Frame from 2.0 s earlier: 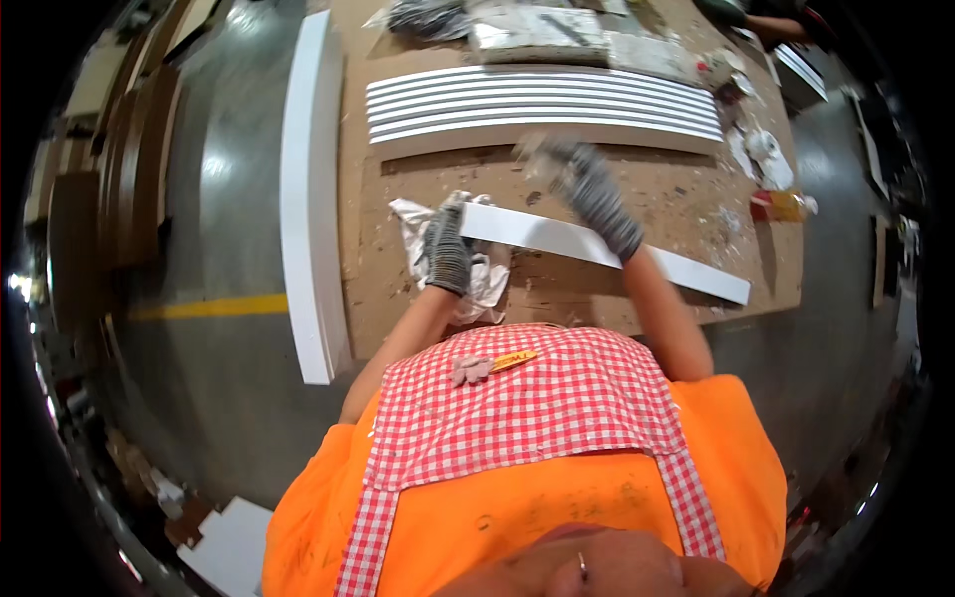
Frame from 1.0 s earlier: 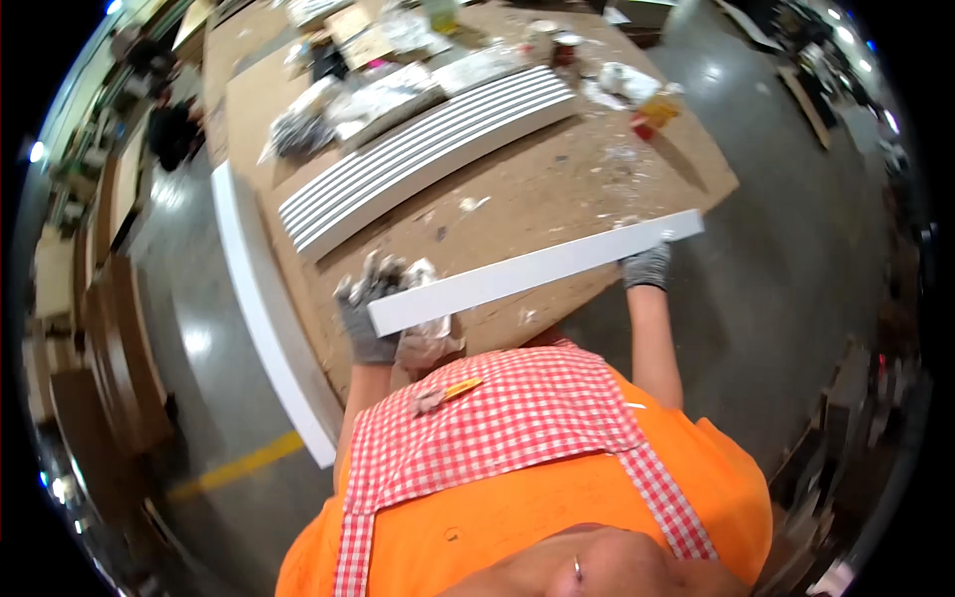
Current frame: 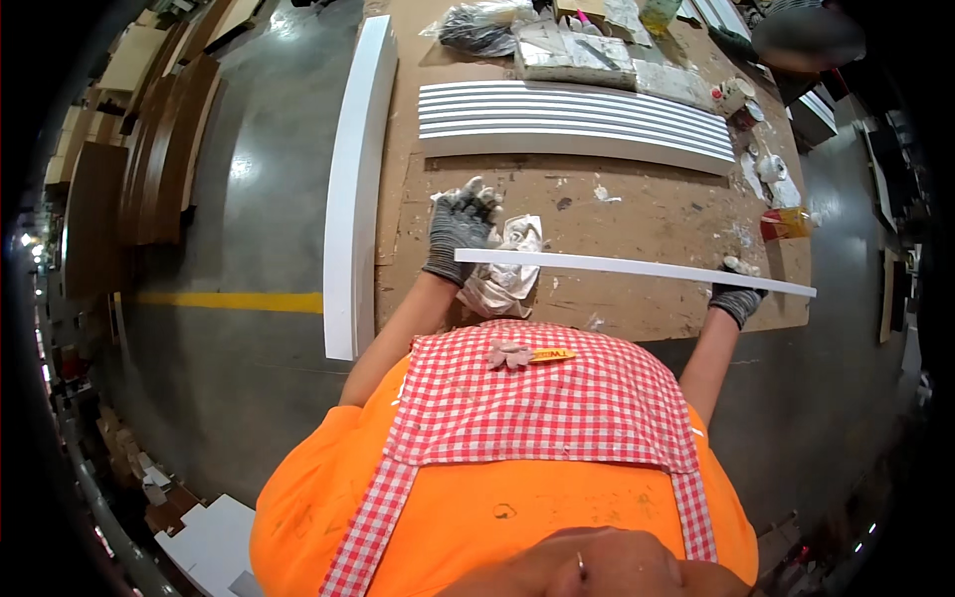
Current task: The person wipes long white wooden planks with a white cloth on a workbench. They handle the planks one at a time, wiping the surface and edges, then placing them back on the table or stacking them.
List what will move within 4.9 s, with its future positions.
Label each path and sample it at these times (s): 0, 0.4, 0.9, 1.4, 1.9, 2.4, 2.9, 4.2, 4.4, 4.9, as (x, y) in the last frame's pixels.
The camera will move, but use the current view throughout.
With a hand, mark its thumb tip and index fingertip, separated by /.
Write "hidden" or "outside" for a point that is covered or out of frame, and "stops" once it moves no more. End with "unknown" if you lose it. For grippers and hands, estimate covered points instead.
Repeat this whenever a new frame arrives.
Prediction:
long white plank: (639, 267) (644, 245) (660, 244) (683, 209) (641, 188) (516, 129) (326, 152) (342, 167) (343, 154) (332, 160)
crumpled white cloth: (503, 272) (503, 272) (492, 266) (487, 256) stops
left hand: (454, 193)/(477, 182) (443, 195)/(458, 198) (425, 206)/(439, 196) (578, 254)/(596, 193) (541, 291)/(532, 224) (463, 280)/(442, 265) (339, 233)/(301, 192) (348, 225)/(303, 200) (353, 181)/(303, 163) (385, 46)/(337, 44)
right hand: (767, 276)/(756, 276) (766, 253)/(746, 240) (770, 235)/(752, 234) (796, 207)/(774, 193) (718, 156)/(693, 144) (601, 122)/(588, 108) (622, 215)/(606, 208) (600, 224)/(592, 213) stops

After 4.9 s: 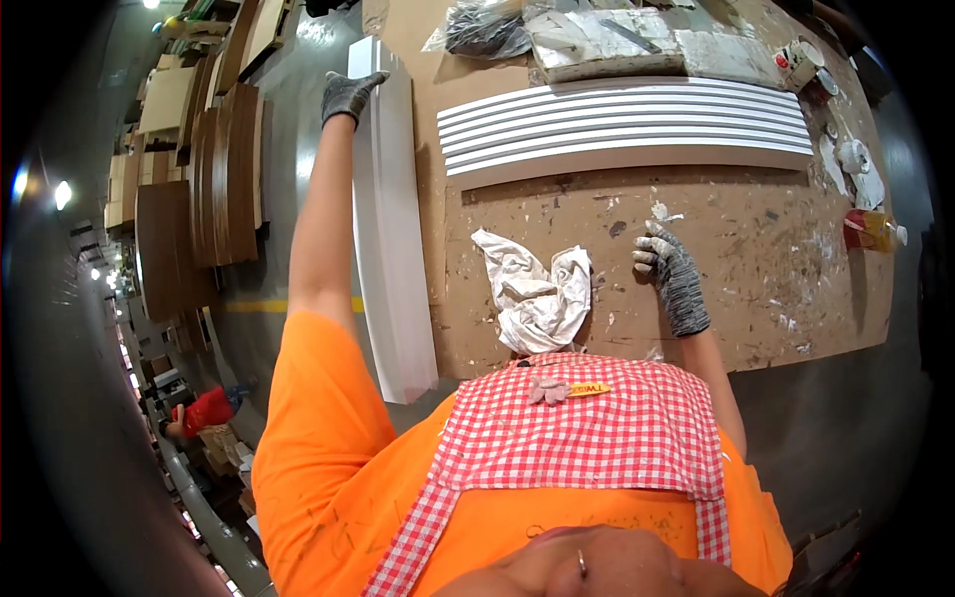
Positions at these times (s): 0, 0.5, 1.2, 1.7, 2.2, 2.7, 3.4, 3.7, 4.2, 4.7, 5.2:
metal scraper blade: (630, 36) (630, 36) (630, 36) (630, 30) hidden hidden hidden hidden hidden (384, 55) (391, 58)
left hand: (385, 74)/(338, 80) (387, 70)/(360, 65) (367, 49)/(335, 39) (366, 74)/(344, 67) (376, 85)/(351, 71) (370, 76)/(356, 66) (369, 80)/(356, 69) (367, 82)/(352, 70) (368, 91)/(374, 79) stops
right hand: (655, 241)/(647, 226) (670, 242)/(656, 229) (668, 169)/(660, 155) (642, 46)/(650, 34) (436, 59)/(420, 46) (387, 62)/(386, 46) (386, 72)/(388, 62) (385, 70)/(387, 57) (389, 62)/(386, 54) (387, 61)/(384, 55) (395, 67)/(392, 61)

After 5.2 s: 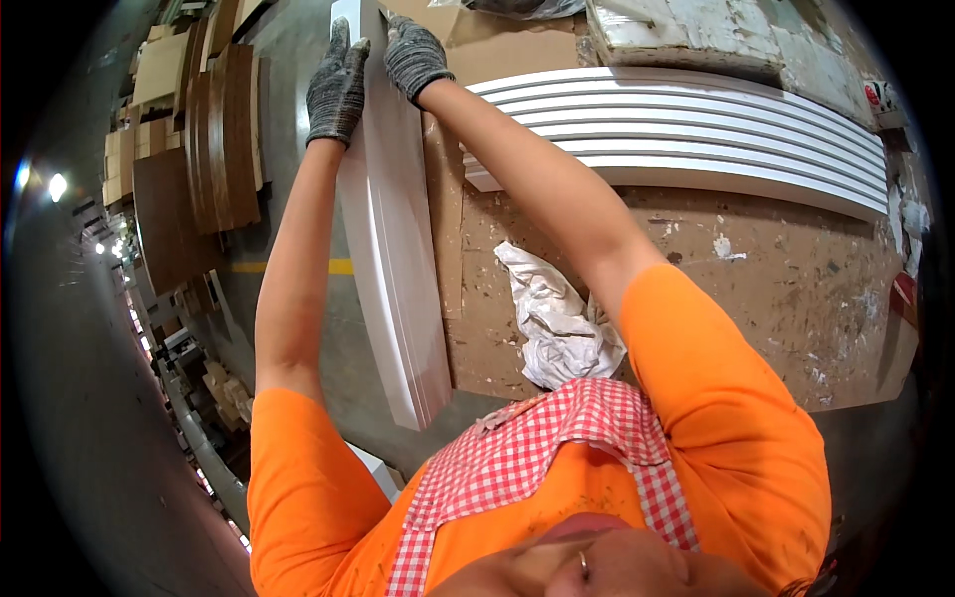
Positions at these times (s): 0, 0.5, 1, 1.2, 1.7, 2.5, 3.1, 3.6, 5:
long white plank: (358, 201) (358, 203) (359, 204) (359, 210) (366, 212) (378, 226) (383, 224) (384, 241) (365, 266)
long white plank: (683, 175) (683, 175) (683, 175) (683, 175) (683, 175) (683, 175) (683, 175) (683, 175) (713, 212)
metal scraper blade: (386, 18) (383, 21) (390, 21) (387, 60) (406, 83) (387, 102) (438, 362) (719, 336) hidden
left hand: (358, 58)/(367, 38) (365, 57)/(358, 30) (364, 51)/(357, 28) (360, 57)/(351, 26) (357, 39)/(344, 18) (350, 32)/(345, 20) (388, 35)/(352, 6) (368, 29)/(354, 18) (501, 188)/(492, 169)
right hand: (391, 30)/(388, 22) (389, 33)/(387, 25) (393, 28)/(392, 19) (394, 71)/(392, 61) (409, 96)/(410, 79) (397, 120)/(401, 113) (453, 375)/(444, 366) (712, 344)/(712, 337) (888, 261)/(888, 263)

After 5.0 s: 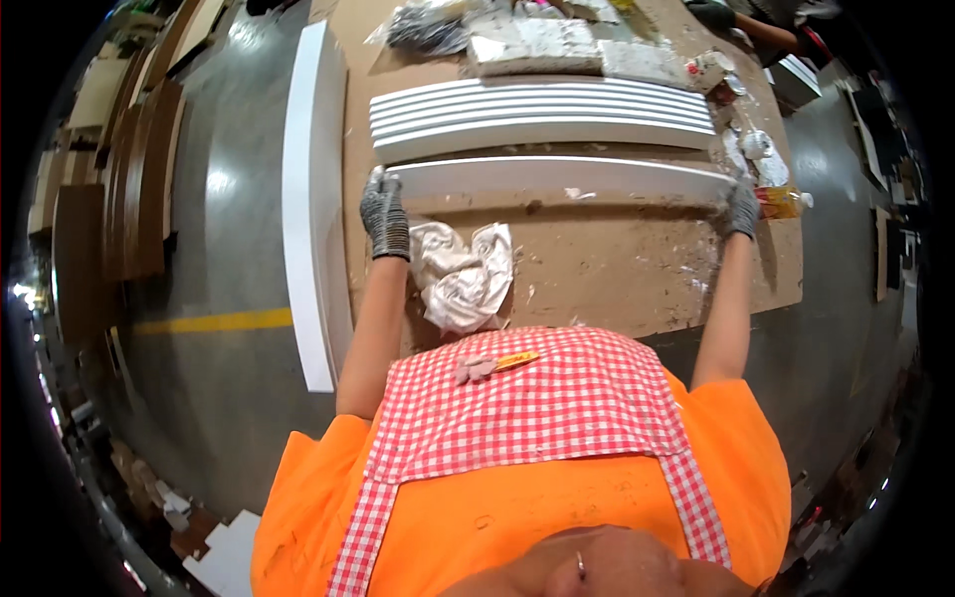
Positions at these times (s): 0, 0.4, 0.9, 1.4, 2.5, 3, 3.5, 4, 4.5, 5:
long white plank: (555, 176) (602, 248) (606, 249) (612, 253) (607, 251) (600, 248) (598, 233) (605, 241) (599, 240) (607, 249)
left hand: (390, 176)/(382, 168) (444, 244)/(446, 241) (433, 245)/(440, 243) (448, 250)/(445, 237) (438, 252)/(437, 247) (433, 235)/(435, 238) (406, 211)/(417, 197) (406, 216)/(411, 205) (402, 228)/(420, 216) (434, 222)/(435, 215)
right hand: (730, 183)/(733, 188) (741, 232)/(744, 239) (478, 263)/(467, 247) (678, 257)/(677, 250) (756, 263)/(754, 263) (743, 247)/(746, 249) (757, 245)/(745, 262) (532, 237)/(528, 224) (649, 244)/(648, 234) (718, 252)/(720, 250)

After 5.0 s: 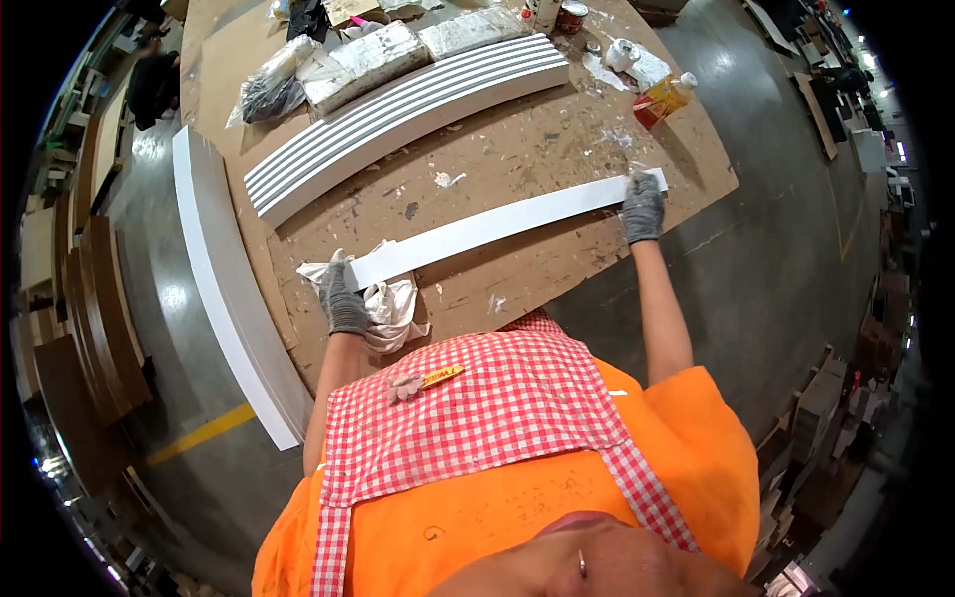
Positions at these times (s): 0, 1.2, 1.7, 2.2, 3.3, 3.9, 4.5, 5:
long white plank: (510, 219) (504, 221) (490, 223) (492, 225) (506, 225) (485, 228) (480, 229) (478, 230)
metal scraper blade: hidden (635, 173) (526, 186) (550, 186) (663, 163) (502, 198) hidden hidden
left hand: (338, 258)/(339, 251) (336, 267)/(344, 255) (328, 270)/(346, 257) (338, 271)/(344, 257) (348, 270)/(344, 260) (341, 272)/(348, 257) (330, 281)/(344, 258) (337, 275)/(340, 260)
right hand: (633, 178)/(636, 174) (641, 181)/(643, 182) (527, 196)/(532, 190) (548, 196)/(552, 191) (666, 168)/(666, 164) (509, 205)/(510, 198) (376, 266)/(374, 260) (339, 281)/(343, 275)

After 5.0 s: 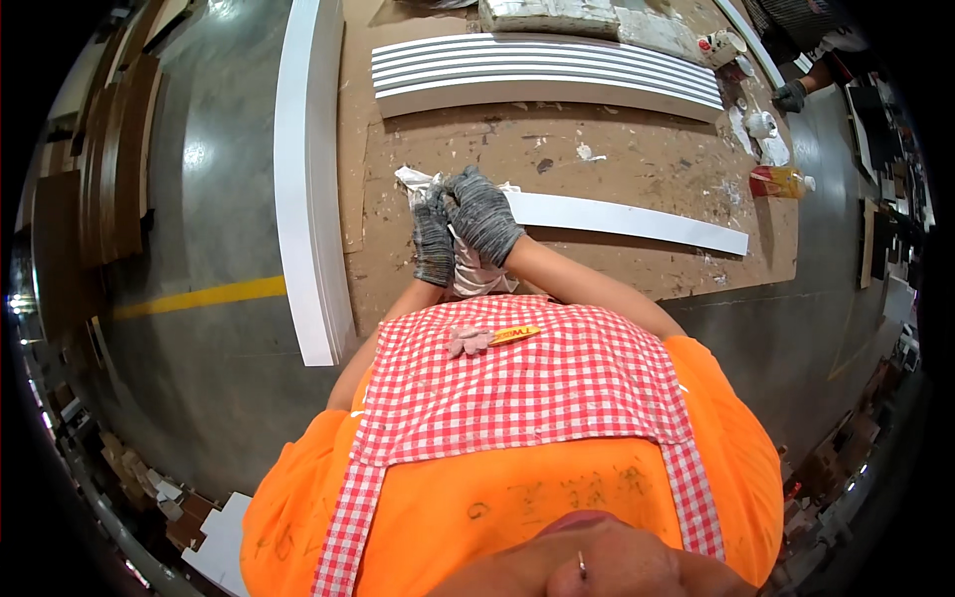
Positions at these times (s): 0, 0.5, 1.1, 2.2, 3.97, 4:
left hand: (434, 190)/(441, 176) (446, 193)/(446, 174) (448, 201)/(440, 177) (441, 180)/(442, 170) (415, 162)/(416, 156) (420, 166)/(415, 158)
right hand: (445, 199)/(448, 195) (540, 193)/(531, 182) (468, 197)/(459, 188) (621, 200)/(625, 200) (544, 204)/(546, 199) (547, 206)/(548, 202)

